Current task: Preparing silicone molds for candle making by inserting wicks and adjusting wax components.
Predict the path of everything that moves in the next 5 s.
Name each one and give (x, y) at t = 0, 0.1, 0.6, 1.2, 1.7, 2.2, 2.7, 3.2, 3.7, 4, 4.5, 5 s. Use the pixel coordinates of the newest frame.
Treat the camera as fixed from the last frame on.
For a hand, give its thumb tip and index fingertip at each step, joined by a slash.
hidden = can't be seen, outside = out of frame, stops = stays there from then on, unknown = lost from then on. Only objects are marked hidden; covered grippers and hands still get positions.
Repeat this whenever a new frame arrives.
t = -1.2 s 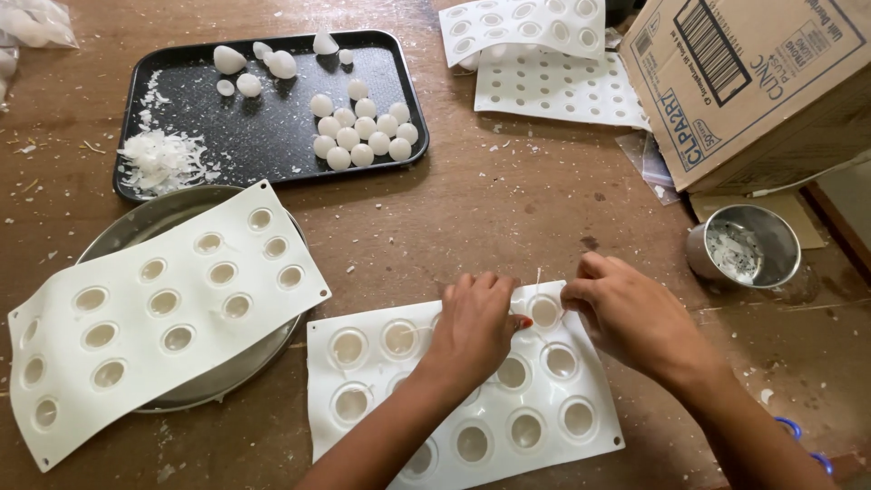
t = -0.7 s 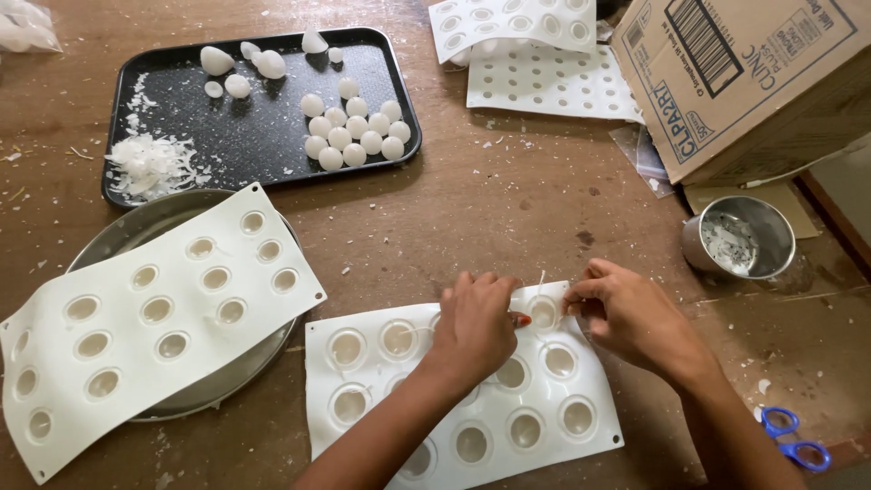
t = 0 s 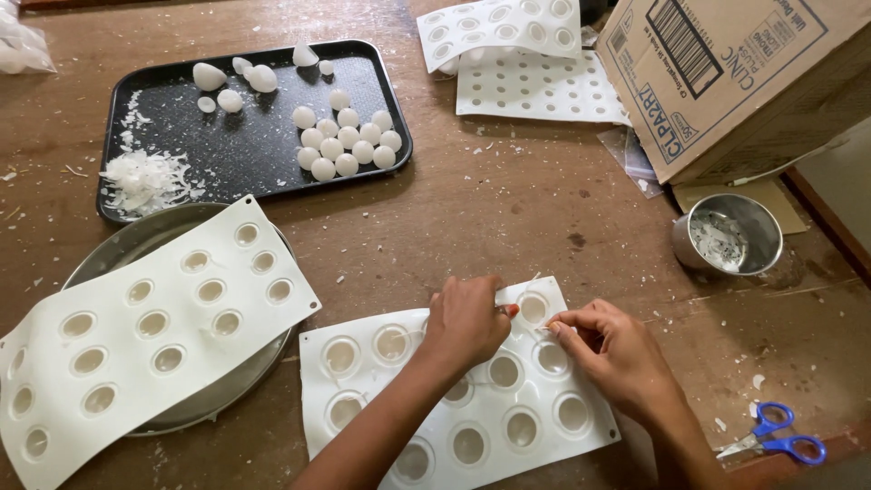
thin wooden toothpick: (543, 328) (544, 329) (539, 326) (528, 322) (528, 326) (527, 323) (533, 306) (542, 303) (530, 300) (522, 298) (531, 272) (571, 289)
small metal pin tool: (501, 309) (501, 308) (500, 303) hidden hidden hidden hidden hidden hidden (444, 369) (459, 365) hidden
left hand: (513, 307)/(496, 302) (513, 306)/(496, 303) (505, 304)/(495, 302) (502, 301)/(499, 306) (504, 300)/(500, 305) (506, 297)/(502, 308) (510, 297)/(505, 297) (523, 294)/(527, 287) (497, 324)/(500, 321) (444, 334)/(459, 330) (435, 351)/(458, 348) (460, 361)/(477, 371)
right hand: (552, 331)/(550, 328) (551, 333)/(555, 329) (552, 335)/(548, 321) (534, 339)/(534, 317) (533, 343)/(532, 321) (531, 339)/(533, 318) (537, 319)/(538, 305) (556, 316)/(556, 303) (560, 316)/(565, 308) (527, 306)/(542, 296) (535, 320)/(543, 298) (544, 329)/(574, 325)

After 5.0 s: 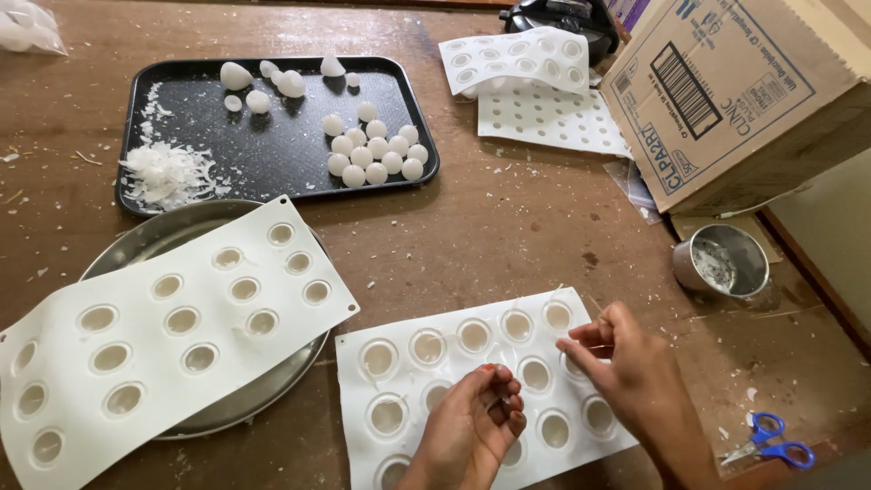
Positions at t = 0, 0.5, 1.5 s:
thin wooden toothpick: (593, 302) (601, 306) (616, 314)
left hand: (486, 370)/(505, 379) (485, 365)/(498, 372) (484, 362)/(512, 363)

